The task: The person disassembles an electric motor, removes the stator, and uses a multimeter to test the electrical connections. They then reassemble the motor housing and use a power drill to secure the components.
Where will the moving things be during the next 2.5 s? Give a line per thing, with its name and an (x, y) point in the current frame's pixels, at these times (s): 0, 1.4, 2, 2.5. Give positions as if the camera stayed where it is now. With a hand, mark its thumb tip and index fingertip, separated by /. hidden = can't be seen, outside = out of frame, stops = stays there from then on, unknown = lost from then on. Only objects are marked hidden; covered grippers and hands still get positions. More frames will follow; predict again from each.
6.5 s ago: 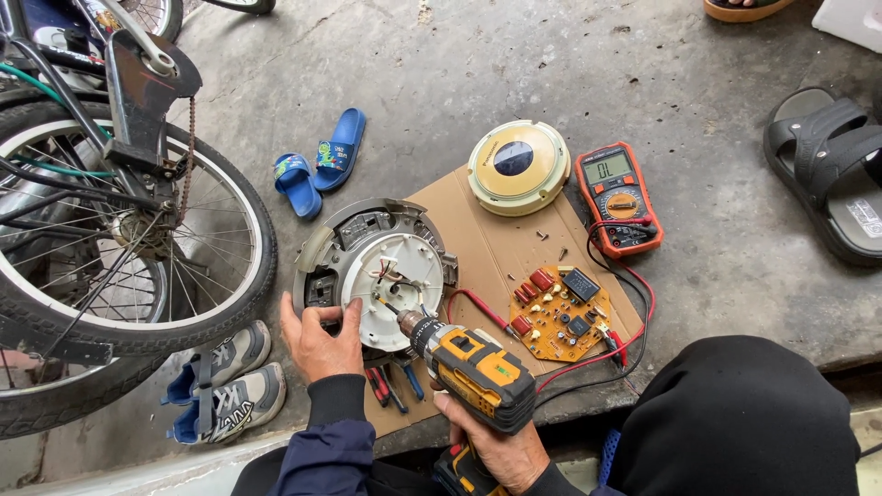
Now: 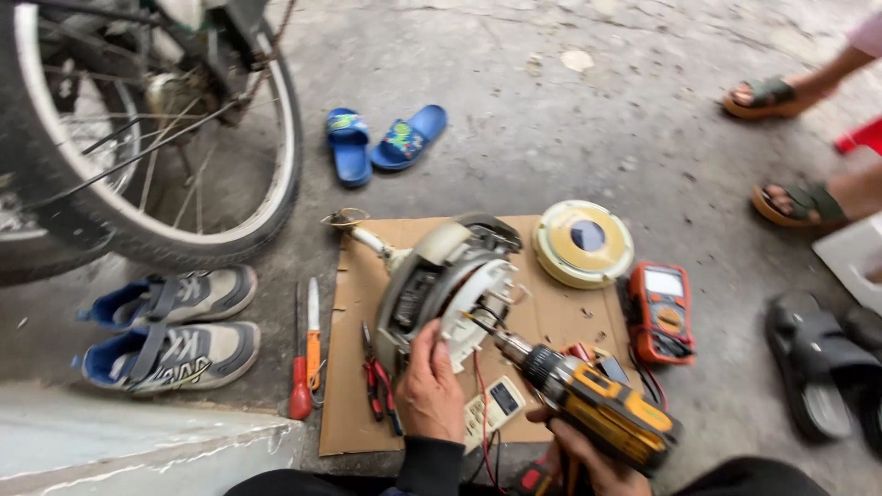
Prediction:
yellow and black cordless drill: (601, 409) (614, 428) (739, 495) (773, 483)
gray fan motor assembly with white plate: (448, 293) (455, 296) (460, 304) (460, 307)
left hand: (438, 347)/(438, 326) (428, 340)/(422, 315) (461, 348)/(449, 321) (462, 349)/(445, 320)
right hand: (558, 422)/(536, 417) (575, 438)/(557, 445) (697, 490)/(682, 455) (739, 462)/(722, 447)

